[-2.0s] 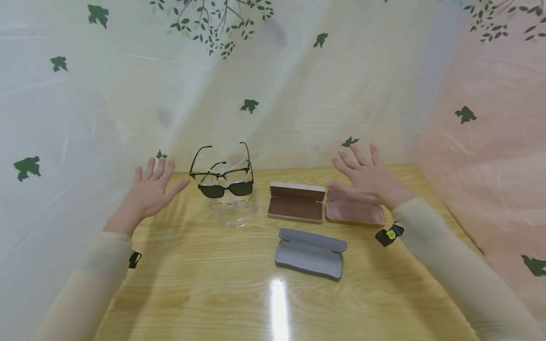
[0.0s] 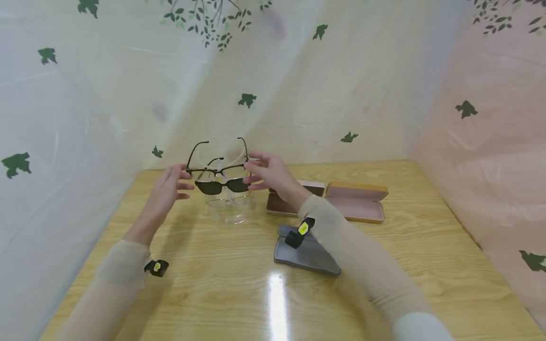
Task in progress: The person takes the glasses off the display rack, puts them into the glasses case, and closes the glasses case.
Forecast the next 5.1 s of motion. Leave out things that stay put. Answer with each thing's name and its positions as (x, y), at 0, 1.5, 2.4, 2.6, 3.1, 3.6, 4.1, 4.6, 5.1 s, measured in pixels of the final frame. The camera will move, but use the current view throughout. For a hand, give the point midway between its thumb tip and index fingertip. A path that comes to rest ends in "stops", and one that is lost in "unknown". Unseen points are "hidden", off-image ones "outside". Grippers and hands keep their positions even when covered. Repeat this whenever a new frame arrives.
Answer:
black-framed clear eyeglasses: (218, 171) (238, 169) (295, 190) (297, 193) (290, 196) (292, 196) (290, 197) (291, 203) (295, 210)
left hand: (184, 164) (210, 171) (264, 194) (266, 197) (262, 194) (261, 188) (264, 192) (269, 205) (272, 210)
right hand: (247, 158) (268, 149) (330, 179) (332, 181) (327, 184) (327, 184) (325, 187) (323, 186) (324, 195)

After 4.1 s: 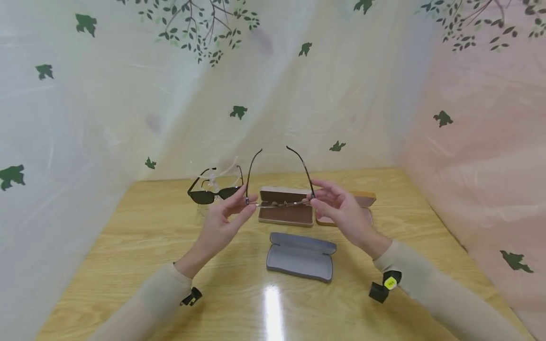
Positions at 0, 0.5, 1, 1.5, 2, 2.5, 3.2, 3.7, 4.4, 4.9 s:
black-framed clear eyeglasses: (280, 203) (281, 209) (285, 215) (283, 219) (284, 217) (282, 219) (293, 256) (295, 258) (299, 252) (301, 253)
left hand: (254, 198) (260, 210) (262, 215) (261, 218) (260, 215) (259, 216) (271, 245) (274, 248) stops
right hand: (313, 192) (311, 192) (312, 200) (308, 209) (310, 211) (308, 212) (320, 254) (322, 254) (326, 250) (328, 249)

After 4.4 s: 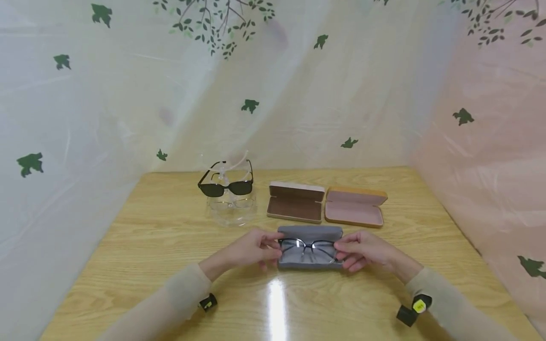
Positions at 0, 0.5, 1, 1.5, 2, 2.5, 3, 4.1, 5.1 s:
left hand: (284, 245) (285, 247) (286, 251) (285, 250) (284, 255) (284, 257) (284, 254) (281, 234) (282, 228)
right hand: (335, 248) (337, 247) (337, 244) (337, 244) (338, 247) (339, 249) (340, 248) (342, 238) (338, 233)

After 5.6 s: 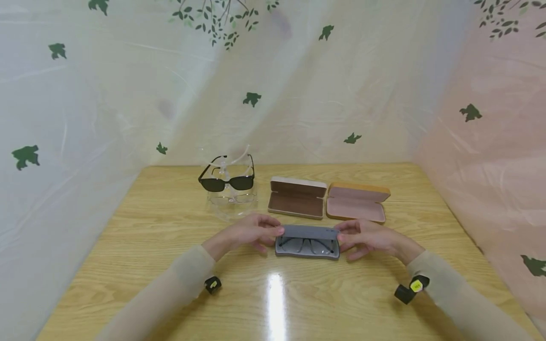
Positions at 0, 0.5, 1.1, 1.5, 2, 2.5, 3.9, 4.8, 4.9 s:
left hand: (283, 227) (283, 238) (284, 239) (278, 233) (231, 188) (200, 172) (200, 179) stops
right hand: (338, 232) (335, 239) (334, 240) (328, 229) (290, 194) (264, 178) (253, 173) (257, 172) (258, 171)

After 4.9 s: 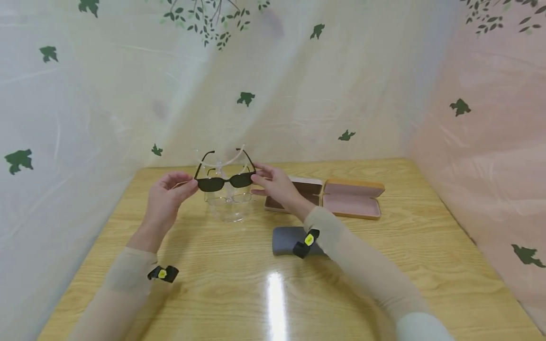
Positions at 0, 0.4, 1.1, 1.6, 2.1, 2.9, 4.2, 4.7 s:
black sunglasses: (227, 181) (241, 193) (266, 215) (279, 221) (284, 216) (282, 213) (285, 212) (288, 216)
left hand: (195, 181) (207, 199) (232, 229) (245, 232) (252, 213) (254, 204) (261, 208) (268, 216)
right hand: (254, 170) (264, 175) (285, 192) (301, 198) (311, 201) stops

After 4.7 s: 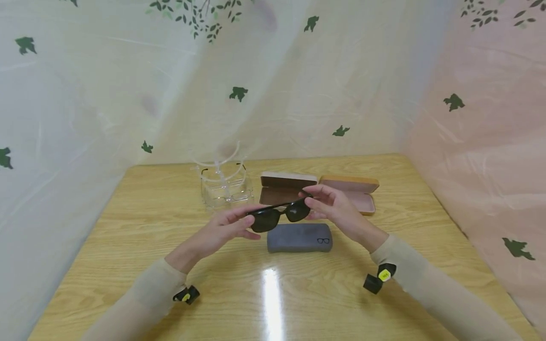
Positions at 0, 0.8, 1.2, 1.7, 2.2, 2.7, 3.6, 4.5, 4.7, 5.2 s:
black sunglasses: (282, 214) (280, 217) (281, 219) (278, 215) (282, 217) (297, 213) (334, 191) (349, 196) stops
left hand: (262, 215) (261, 212) (262, 213) (256, 209) (260, 210) (274, 206) (310, 185) (327, 189) stops
right hand: (305, 198) (304, 203) (304, 206) (298, 207) (302, 210) (316, 206) (357, 189) (373, 192) stops

